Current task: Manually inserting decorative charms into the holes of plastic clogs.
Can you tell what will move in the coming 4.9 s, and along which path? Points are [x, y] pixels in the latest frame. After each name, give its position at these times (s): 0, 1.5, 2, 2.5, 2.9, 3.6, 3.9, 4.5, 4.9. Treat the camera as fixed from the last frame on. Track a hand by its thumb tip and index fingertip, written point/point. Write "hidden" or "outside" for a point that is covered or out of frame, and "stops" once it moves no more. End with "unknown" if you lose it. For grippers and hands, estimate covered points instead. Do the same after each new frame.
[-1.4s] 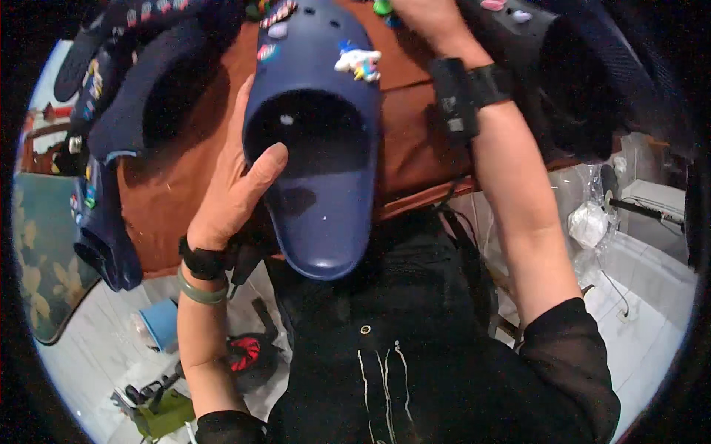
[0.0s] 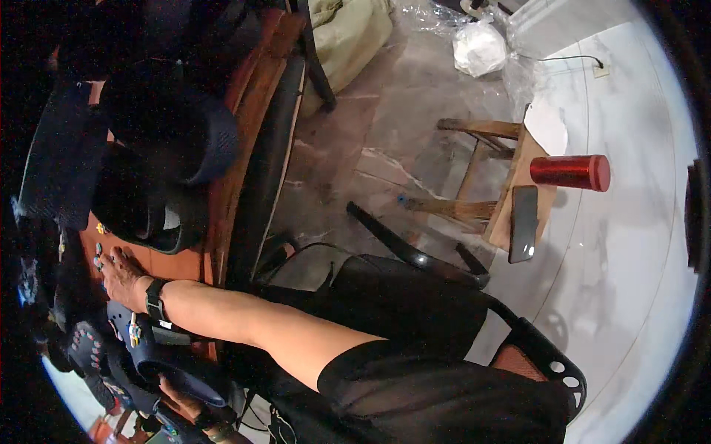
navy clog with white cartoon charm: [167, 357] [158, 323] stops
blue flower charm: [402, 200] [402, 200] [404, 195] [405, 192] hidden hidden hidden [101, 329] [125, 379]
left hand: [167, 382]/[162, 376] [239, 205]/[258, 148] [214, 231]/[235, 161] [203, 257]/[204, 187] [254, 198]/[261, 142] [300, 161]/[303, 114] [232, 293]/[206, 279] [109, 327]/[95, 317] [145, 344]/[141, 335]
right hand: [116, 286]/[109, 272] [418, 219]/[414, 212] [407, 218]/[404, 205] [419, 212]/[416, 200] [401, 187]/[400, 185] [352, 216]/[347, 210] [288, 233]/[289, 215] [103, 313]/[105, 312] [96, 241]/[107, 246]

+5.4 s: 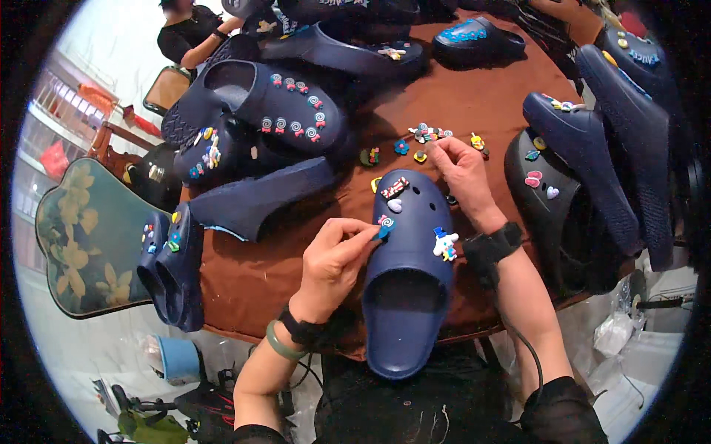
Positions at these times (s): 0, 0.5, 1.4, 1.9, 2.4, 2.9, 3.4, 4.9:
left hand: [370, 245]/[379, 229] [380, 293]/[389, 239] [364, 278]/[386, 233] [374, 277]/[380, 239] [364, 275]/[388, 236] [361, 276]/[375, 239] [362, 270]/[386, 241] [386, 245]/[387, 236]
right hand: [428, 145]/[426, 155] [395, 195]/[395, 182] [389, 199]/[387, 182] [387, 200]/[385, 183] [390, 201]/[387, 183] [390, 202]/[388, 184] [390, 201]/[389, 182] [395, 199]/[393, 181]

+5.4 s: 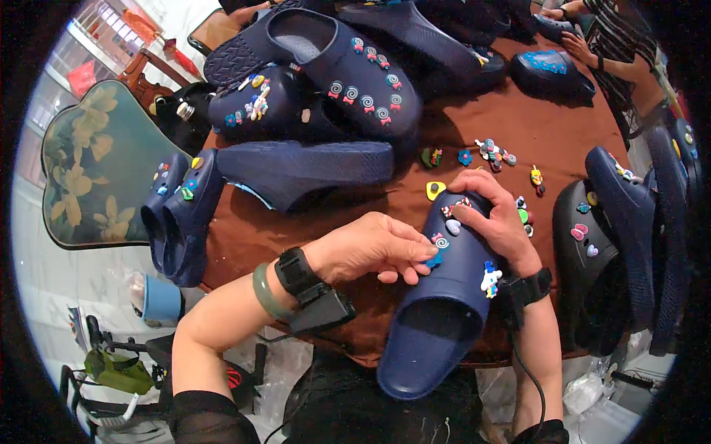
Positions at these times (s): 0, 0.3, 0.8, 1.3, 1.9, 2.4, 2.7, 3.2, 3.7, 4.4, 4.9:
blue flower charm: [434, 259] [433, 259] [426, 261] [409, 254] [468, 229] [466, 219] [464, 219] [480, 227] [468, 227] [475, 206] [475, 206]
left hand: [432, 249]/[432, 258] [427, 252]/[414, 254] [422, 255]/[400, 230] [401, 250]/[399, 245] [452, 220]/[447, 212] [467, 213]/[469, 194] [468, 218]/[464, 195] [485, 220]/[479, 198] [474, 227]/[478, 217] [478, 189]/[476, 191] [470, 179]/[471, 165]
right hand: [453, 214]/[456, 192] [452, 214]/[453, 193] [448, 211]/[448, 193] [445, 210]/[445, 193] [521, 152]/[484, 162] [486, 164]/[469, 177] [513, 154]/[497, 157] [485, 189]/[476, 190] [476, 198]/[470, 194] [547, 153]/[536, 155] [541, 152]/[529, 156]

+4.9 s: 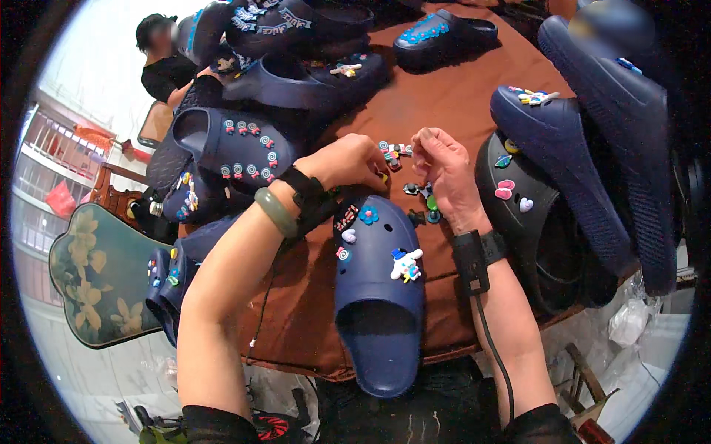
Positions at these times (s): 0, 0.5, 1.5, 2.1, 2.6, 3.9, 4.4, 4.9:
yellow charm: [383, 176] [358, 154] [342, 268] [349, 272] [345, 274] stops
small dark brown charm: hidden hidden hidden hidden hidden [401, 199] [389, 225] [390, 226]
left hand: [379, 186]/[380, 171] [359, 162]/[360, 169] [339, 270]/[346, 260] [355, 275]/[346, 235] [349, 273]/[343, 231] [393, 211]/[399, 200] [379, 238]/[381, 227] [378, 252]/[372, 249]
right hand: [426, 130]/[417, 140] [415, 138]/[407, 148] [360, 208]/[359, 205] [355, 229]/[355, 214] [414, 136]/[392, 153] [470, 121]/[454, 133] [463, 121]/[449, 132] [444, 125]/[429, 139]

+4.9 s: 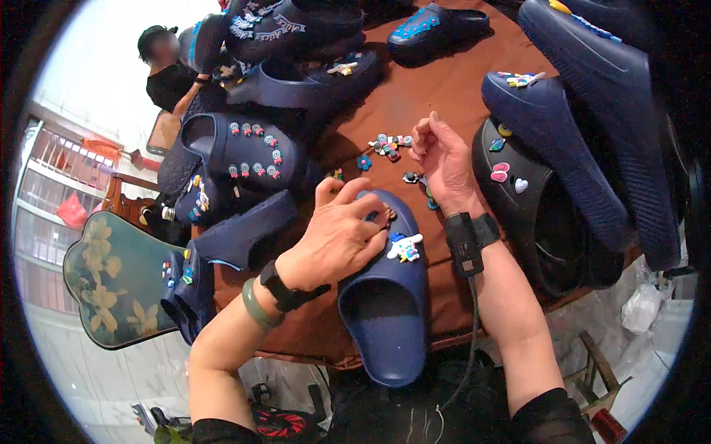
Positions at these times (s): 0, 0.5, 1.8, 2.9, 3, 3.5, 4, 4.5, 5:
navy clog with white cartoon charm: [383, 284] [385, 283] [404, 282] [404, 282] [404, 282] [395, 284] [407, 277] [413, 268] [414, 267]
small dark brown charm: [391, 213] hidden hidden hidden hidden [397, 195] [392, 210] hidden hidden
left hand: [381, 238]/[376, 236] [386, 216]/[380, 212] [412, 214]/[407, 213] [403, 201]/[401, 199] [401, 202]/[400, 200] [345, 258]/[337, 222] [400, 311]/[357, 256] [416, 302]/[375, 250] [406, 301]/[375, 250]
right hand: [438, 114]/[424, 128] [423, 121]/[413, 141] [401, 150]/[401, 161] [402, 218]/[398, 207] [401, 220]/[398, 209] [406, 203]/[399, 193] [421, 224]/[397, 210] [425, 224]/[412, 213] [440, 215]/[410, 204]

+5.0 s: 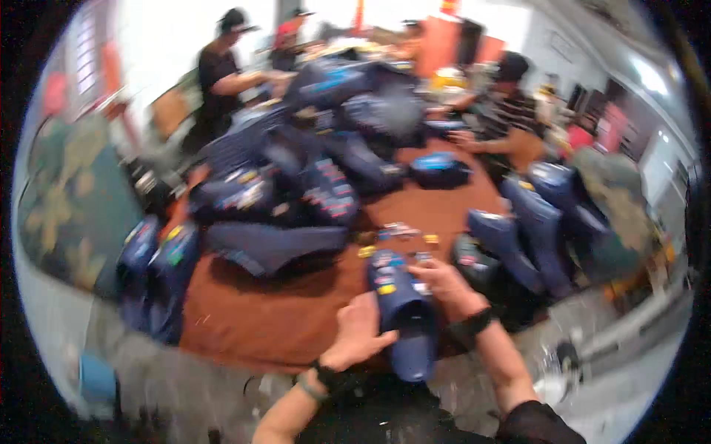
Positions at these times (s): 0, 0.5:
left hand: [395, 335]/[376, 296] [373, 319]/[367, 313]
right hand: [424, 282]/[409, 270] [438, 300]/[436, 290]

